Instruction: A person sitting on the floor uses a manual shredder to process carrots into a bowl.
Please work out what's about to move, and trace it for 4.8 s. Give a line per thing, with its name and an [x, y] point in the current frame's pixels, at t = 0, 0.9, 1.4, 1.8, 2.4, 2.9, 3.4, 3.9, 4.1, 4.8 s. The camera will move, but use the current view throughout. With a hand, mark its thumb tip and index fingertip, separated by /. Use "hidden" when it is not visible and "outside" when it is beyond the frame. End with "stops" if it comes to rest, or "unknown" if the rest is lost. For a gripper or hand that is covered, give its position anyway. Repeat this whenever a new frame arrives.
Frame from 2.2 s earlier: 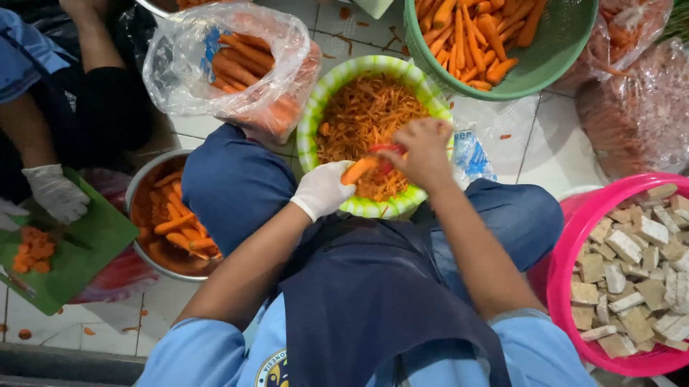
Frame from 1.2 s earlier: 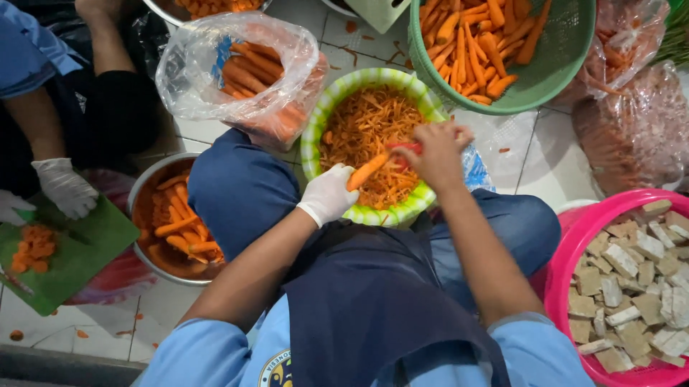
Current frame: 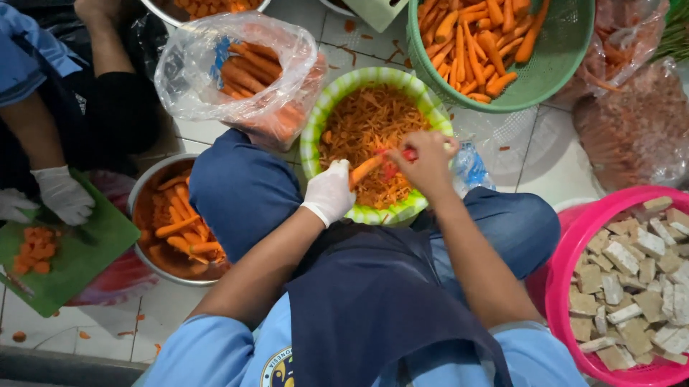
red peeler: [403, 157] [377, 168] [409, 155] [432, 146] [393, 161] [422, 147] [443, 143] [413, 146] [440, 143] [440, 147]
short carrot: [364, 170] [358, 178] [369, 170] [374, 167] [366, 169] [372, 167] [373, 161] [372, 165] [374, 164] [379, 166]
left hand: [350, 190]/[345, 172] [362, 191]/[352, 179] [354, 189]/[350, 174] [360, 190]/[350, 171] [364, 188]/[357, 172] [356, 188]/[352, 172] [366, 185]/[354, 169] [365, 187]/[357, 168] [360, 185]/[352, 168] [358, 181]/[355, 166]
right hand: [383, 154]/[404, 153] [362, 172]/[385, 163] [391, 151]/[413, 150] [416, 140]/[442, 139] [380, 160]/[399, 157] [405, 144]/[427, 143] [430, 133]/[455, 139] [399, 144]/[419, 140] [428, 135]/[452, 138] [424, 137]/[450, 143]

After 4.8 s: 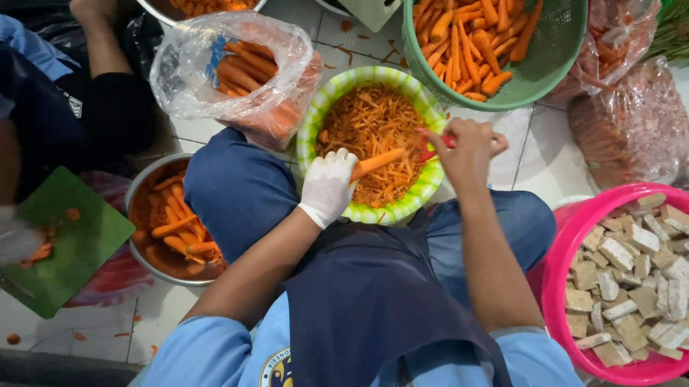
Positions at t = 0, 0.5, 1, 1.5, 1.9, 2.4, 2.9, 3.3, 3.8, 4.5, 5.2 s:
red peeler: [435, 144] [443, 148] [401, 164] [415, 178] [417, 176] [410, 181] [410, 182] [399, 146] [376, 131] [371, 125] [376, 129]
short carrot: [375, 163] [370, 164] [372, 171] [359, 141] [446, 51] stops
long tapered carrot: hidden hidden hidden hidden hidden hidden [242, 62] [250, 19] [229, 63] [351, 116] [341, 113]
left hand: [354, 179]/[350, 164] [342, 175]/[345, 164] [346, 166]/[355, 170] [359, 162]/[342, 149] [398, 60]/[397, 35] [219, 36]/[220, 26] [224, 41]/[212, 23] [257, 9]/outside [260, 82]/[203, 16] [322, 76]/[336, 79] [299, 76]/[324, 74]
right hand: [420, 134]/[445, 140] [433, 141]/[459, 143] [391, 152]/[412, 156] [407, 165]/[427, 171] [413, 165]/[431, 171] [408, 167]/[428, 178] [409, 171]/[426, 179] [413, 153]/[410, 140] [390, 146]/[386, 127] [378, 137]/[379, 127] [382, 143]/[385, 133]

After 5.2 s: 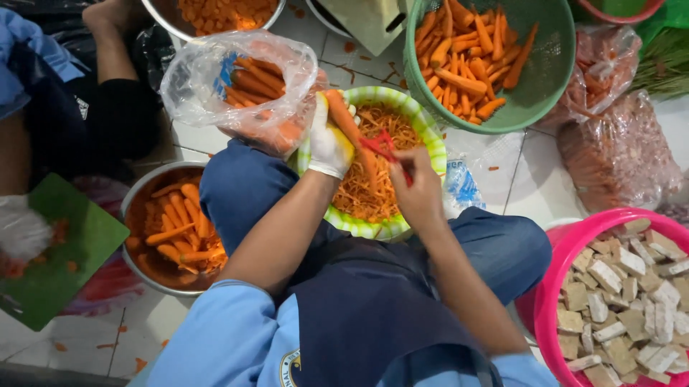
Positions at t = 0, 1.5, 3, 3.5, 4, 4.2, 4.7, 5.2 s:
red peeler: [385, 151] [383, 150] [377, 137] [412, 198] [387, 197] [411, 204] [376, 168] [395, 198]
left hand: [315, 95]/[338, 95] [321, 87]/[347, 86] [342, 87]/[362, 85] [322, 78]/[355, 75] [324, 81]/[352, 79] [327, 79]/[350, 74] [332, 84]/[354, 86] [319, 76]/[341, 71]
right hand: [390, 164]/[394, 155] [392, 168]/[397, 158] [384, 156]/[386, 144] [421, 211]/[425, 204] [395, 212]/[398, 204] [425, 221]/[427, 212] [382, 189]/[386, 175] [411, 214]/[407, 200]

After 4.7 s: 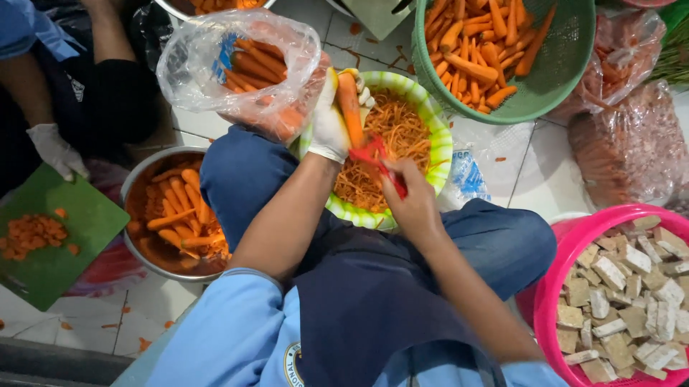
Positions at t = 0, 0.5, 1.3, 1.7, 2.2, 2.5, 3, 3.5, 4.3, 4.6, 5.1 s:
red peeler: [378, 161] [397, 192] [380, 165] [406, 174] [384, 195] [401, 171] [380, 196] [409, 188] [466, 136] [419, 146] [400, 187]
long tapered carrot: [354, 125] [349, 120] [353, 120] [357, 128] [351, 127] [358, 129] [349, 127] [369, 136] [403, 145] [387, 113] [363, 108]
left hand: [330, 73]/[353, 75] [316, 65]/[340, 59] [325, 70]/[351, 66] [335, 68]/[355, 68] [321, 70]/[344, 69] [335, 74]/[352, 69] [315, 73]/[334, 70] [327, 98]/[347, 98] [410, 138]/[418, 143] [380, 84]/[398, 96] [340, 80]/[355, 84]
right hand: [383, 183]/[388, 168] [414, 209]/[410, 194] [386, 185]/[392, 178] [416, 193]/[422, 186] [389, 211]/[394, 201] [412, 191]/[419, 183] [385, 214]/[389, 203] [387, 203]/[407, 169] [452, 154]/[479, 132] [425, 169]/[434, 160] [407, 206]/[410, 193]

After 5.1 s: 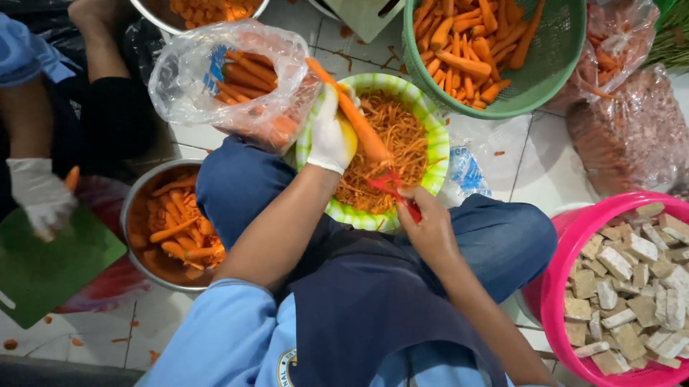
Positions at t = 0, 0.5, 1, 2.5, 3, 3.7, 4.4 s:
red peeler: [393, 189] [381, 137] [405, 177] [396, 179] [382, 195] [369, 144] [377, 146]
long tapered carrot: [352, 113] [355, 104] [351, 100] [343, 102] [339, 105] [349, 107] [351, 107]
left hand: [327, 86]/[343, 90] [340, 85]/[356, 83] [331, 75]/[348, 77] [324, 70]/[353, 63] [319, 72]/[346, 67] [335, 77]/[353, 85] [336, 78]/[355, 85]
right hand: [401, 208]/[403, 195] [386, 158]/[390, 145] [413, 197]/[417, 185] [406, 198]/[408, 189] [390, 209]/[393, 202] [377, 164]/[380, 149] [386, 167]/[391, 154]

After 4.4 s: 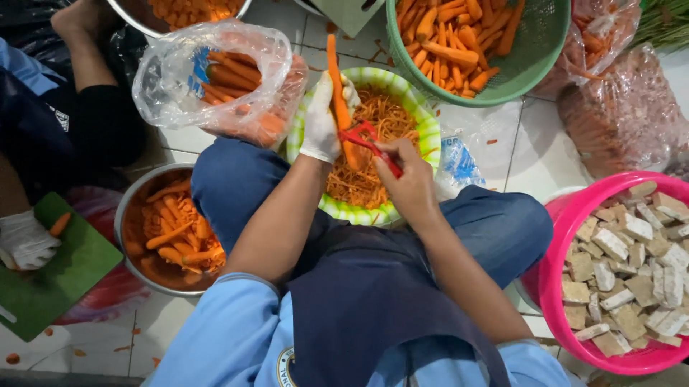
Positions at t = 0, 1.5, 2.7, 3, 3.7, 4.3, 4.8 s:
red peeler: [368, 142] [381, 159] [374, 180] [377, 157] [376, 167] [393, 193] [377, 156]
left hand: [324, 76]/[343, 82] [313, 71]/[331, 74] [310, 72]/[328, 78] [314, 68]/[329, 75] [307, 65]/[317, 75] [302, 61]/[313, 69] [308, 68]/[325, 81]
right hand: [378, 163]/[382, 149] [393, 186]/[398, 170] [383, 200]/[384, 186] [384, 175]/[390, 164] [384, 187]/[388, 175] [397, 208]/[399, 196] [385, 174]/[389, 159]

